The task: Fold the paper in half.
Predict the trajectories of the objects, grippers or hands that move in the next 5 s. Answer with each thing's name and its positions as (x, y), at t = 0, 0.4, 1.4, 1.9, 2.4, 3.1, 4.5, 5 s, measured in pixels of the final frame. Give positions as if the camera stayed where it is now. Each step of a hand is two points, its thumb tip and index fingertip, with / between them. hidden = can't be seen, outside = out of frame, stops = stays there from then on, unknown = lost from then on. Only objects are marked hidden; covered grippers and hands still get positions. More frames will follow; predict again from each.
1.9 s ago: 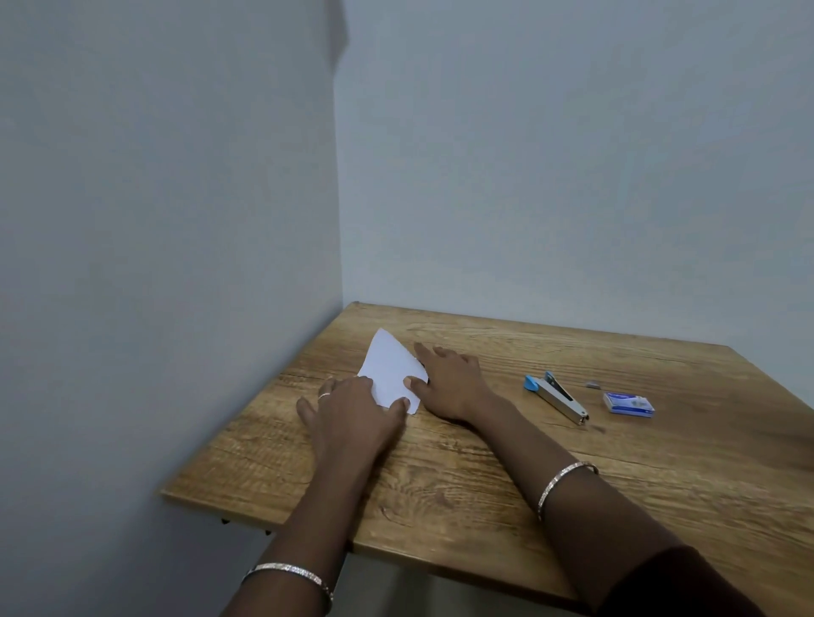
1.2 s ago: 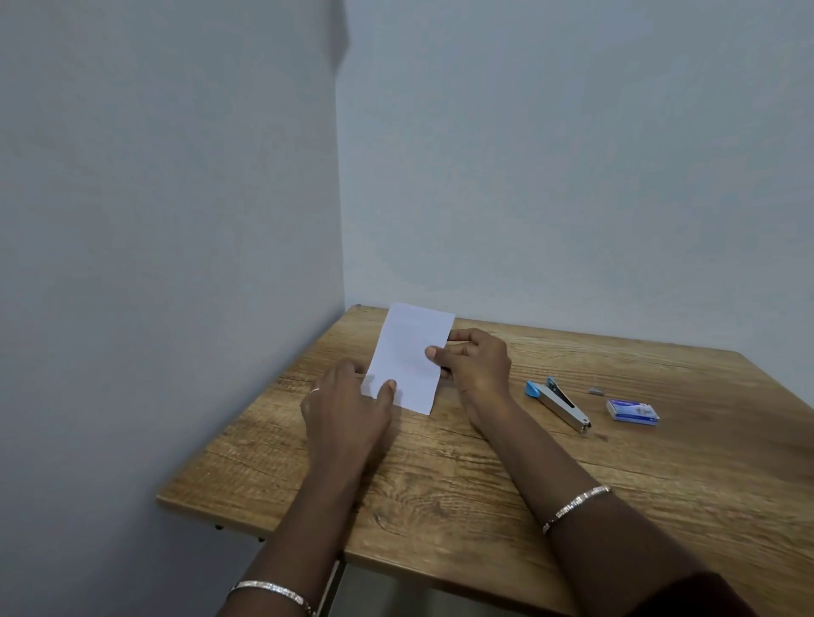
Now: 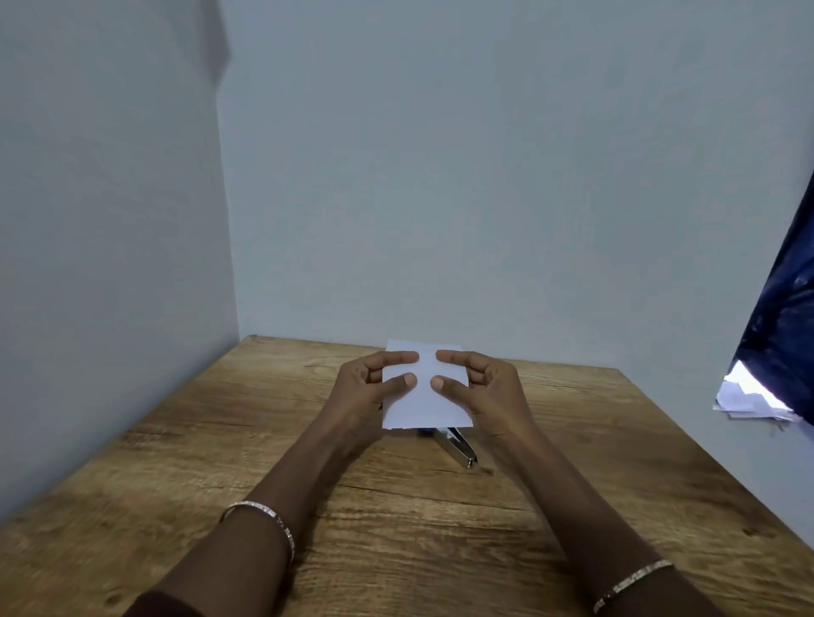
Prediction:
white sheet of paper: (426, 382) (432, 394) (429, 378) (420, 373) (421, 375) (421, 376) (404, 427) (407, 425)
left hand: (415, 380)/(415, 359) (417, 380)/(414, 370) (419, 367)/(417, 364) (413, 366)/(412, 369) (415, 368)/(413, 370) (417, 371)/(412, 371) (422, 374)/(420, 392) (416, 376)/(412, 392)
right hand: (432, 381)/(441, 355) (448, 379)/(455, 368) (454, 369)/(458, 380) (446, 373)/(447, 390) (447, 369)/(447, 389) (448, 369)/(449, 390) (425, 405)/(444, 430) (429, 397)/(436, 423)

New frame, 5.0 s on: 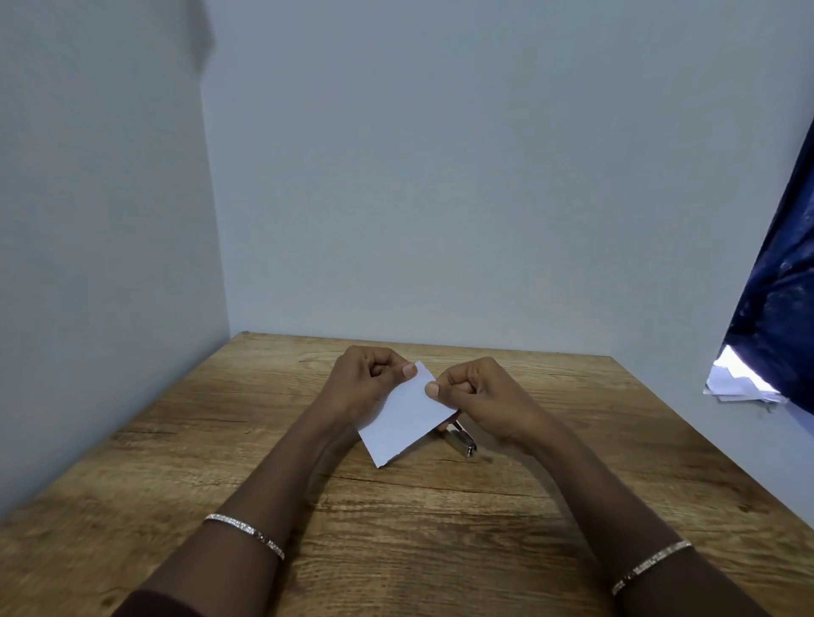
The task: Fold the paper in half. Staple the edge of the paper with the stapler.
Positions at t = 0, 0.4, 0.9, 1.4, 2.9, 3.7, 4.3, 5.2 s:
white sheet of paper: (406, 415) (411, 407) (430, 413) (450, 406) (396, 336) (410, 333) (425, 337) (428, 341)
metal stapler with blue tips: (458, 435) (458, 435) (458, 435) (458, 435) (458, 435) (440, 389) stops
left hand: (413, 366)/(410, 382) (417, 368)/(414, 385) (429, 375)/(423, 396) (434, 387)/(431, 408) (397, 370)/(396, 370) (408, 358)/(410, 362) (414, 363)/(417, 366) (418, 368)/(423, 372)
right hand: (427, 386)/(435, 411) (437, 378)/(447, 402) (440, 356)/(441, 370) (464, 352)/(463, 362) (428, 397)/(448, 388) (429, 381)/(426, 368) (435, 379)/(428, 370) (434, 380)/(431, 379)

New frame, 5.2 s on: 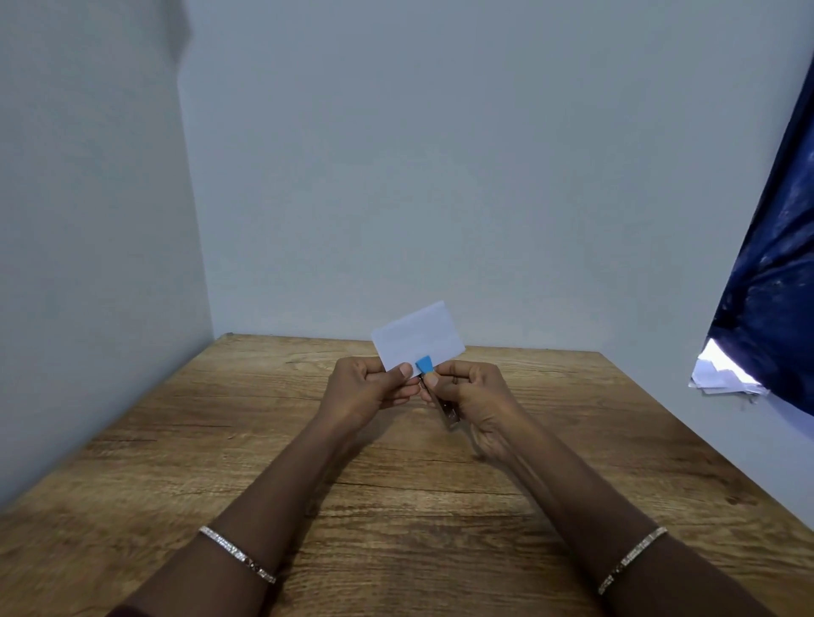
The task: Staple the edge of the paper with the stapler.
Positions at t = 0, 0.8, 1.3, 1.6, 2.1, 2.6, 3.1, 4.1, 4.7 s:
white sheet of paper: (417, 340) (414, 339) (416, 340) (421, 340) (412, 338) (385, 327) (384, 332) (412, 339) (412, 339)
left hand: (408, 367)/(413, 371) (405, 363)/(408, 363) (406, 365)/(411, 366) (410, 364)/(414, 364) (402, 363)/(407, 363) (389, 350)/(385, 348) (394, 356)/(386, 349) (413, 367)/(412, 366) (412, 366)/(415, 368)
right hand: (424, 379)/(420, 378) (433, 377)/(426, 370) (432, 378)/(425, 373) (432, 377)/(427, 375) (432, 367)/(421, 374) (447, 360)/(426, 371) (432, 374)/(432, 366) (430, 381)/(422, 371) (427, 380)/(423, 374)

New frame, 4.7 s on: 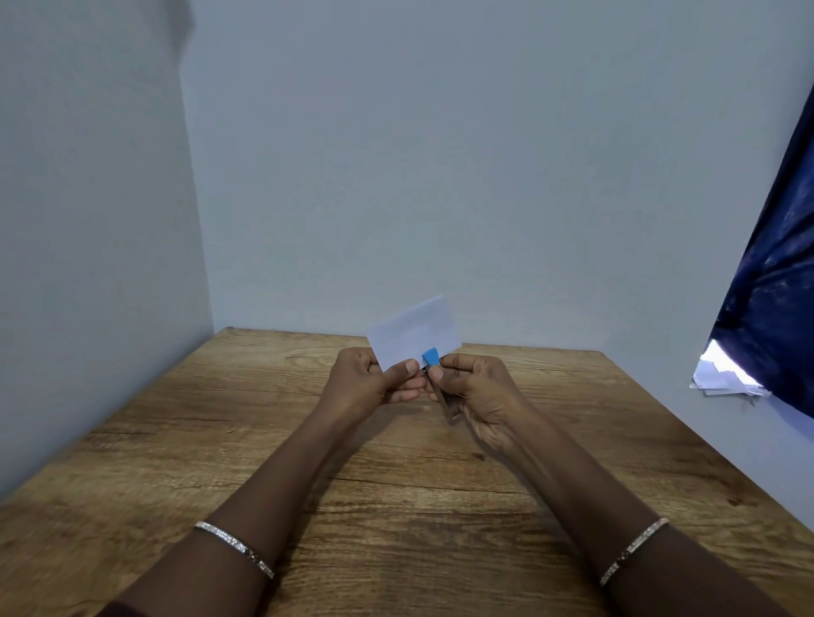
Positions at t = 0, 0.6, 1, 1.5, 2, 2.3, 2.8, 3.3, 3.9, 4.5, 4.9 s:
white sheet of paper: (413, 335) (401, 338) (408, 339) (412, 341) (405, 339) (383, 333) (383, 335) (407, 337) (414, 337) (404, 328) (393, 317)
metal stapler with blue tips: (439, 387) (438, 385) (437, 388) (438, 389) (441, 387) (450, 379) (450, 378) (436, 372) (426, 376) (424, 376) (422, 360)
left hand: (413, 362)/(416, 364) (404, 364)/(404, 365) (409, 367)/(410, 367) (413, 367)/(414, 369) (398, 357)/(403, 359) (382, 359)/(382, 354) (383, 360)/(370, 343) (409, 367)/(424, 360) (419, 362)/(416, 367) (404, 354)/(404, 355) (398, 354)/(403, 347)
right hand: (428, 376)/(424, 371) (431, 366)/(421, 368) (428, 374)/(420, 370) (425, 379)/(423, 374) (431, 367)/(423, 368) (450, 353)/(430, 360) (434, 358)/(430, 355) (417, 371)/(422, 362) (414, 389)/(421, 374) (421, 364)/(429, 355) (424, 362)/(440, 350)

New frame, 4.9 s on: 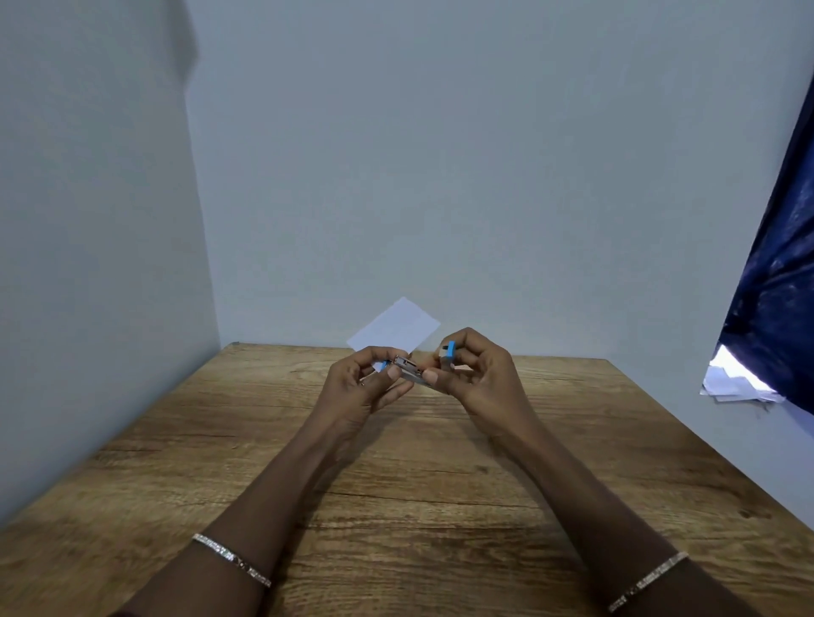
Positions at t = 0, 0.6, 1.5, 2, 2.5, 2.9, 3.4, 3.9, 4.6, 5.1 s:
white sheet of paper: (394, 331) (398, 337) (408, 346) (409, 350) (419, 363) (410, 359) (401, 346) (398, 339) (412, 347) (410, 345)
metal stapler with blue tips: (424, 373) (422, 374) (432, 379) (434, 380) (442, 391) (434, 384) (437, 388) (450, 390) stops
left hand: (400, 368)/(404, 361) (403, 369)/(407, 363) (413, 374)/(419, 369) (413, 378)/(418, 373) (419, 392)/(428, 388) (416, 383)/(422, 379) (413, 375)/(415, 359) (396, 368)/(398, 342) (409, 374)/(412, 344) (407, 376)/(411, 344)
right hand: (425, 375)/(441, 363) (419, 376)/(426, 367) (424, 380)/(424, 373) (427, 384)/(421, 373) (423, 393)/(432, 389) (420, 381)/(429, 363) (436, 369)/(433, 374) (446, 372)/(432, 383) (439, 367)/(421, 374) (441, 368)/(423, 372)

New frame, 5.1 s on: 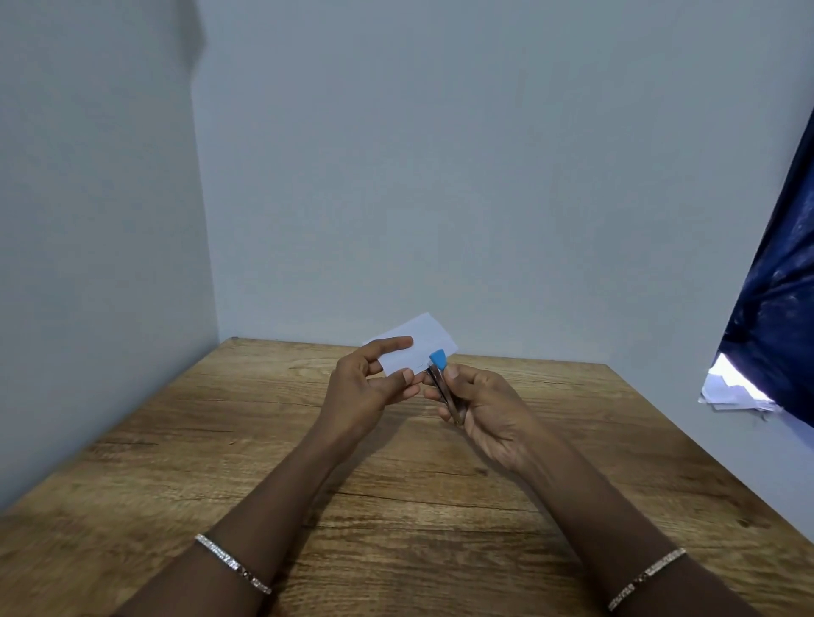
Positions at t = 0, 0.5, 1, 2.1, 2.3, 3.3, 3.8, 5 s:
white sheet of paper: (412, 345) (424, 350) (390, 337) (407, 428) stops
metal stapler with blue tips: (445, 388) (449, 390) (443, 386) (438, 392) (430, 395) (432, 397) (409, 380) (441, 418)
left hand: (408, 376)/(412, 343) (416, 377)/(420, 347) (386, 364)/(395, 345) (400, 355)/(405, 363) (418, 373)/(418, 375) (404, 361)/(406, 354) (370, 357)/(371, 343) (413, 378)/(423, 361)
right hand: (441, 368)/(423, 372) (441, 368)/(428, 372) (443, 360)/(423, 368) (425, 385)/(432, 375) (416, 395)/(424, 378) (433, 370)/(437, 365) (425, 387)/(452, 381) (414, 396)/(416, 376)

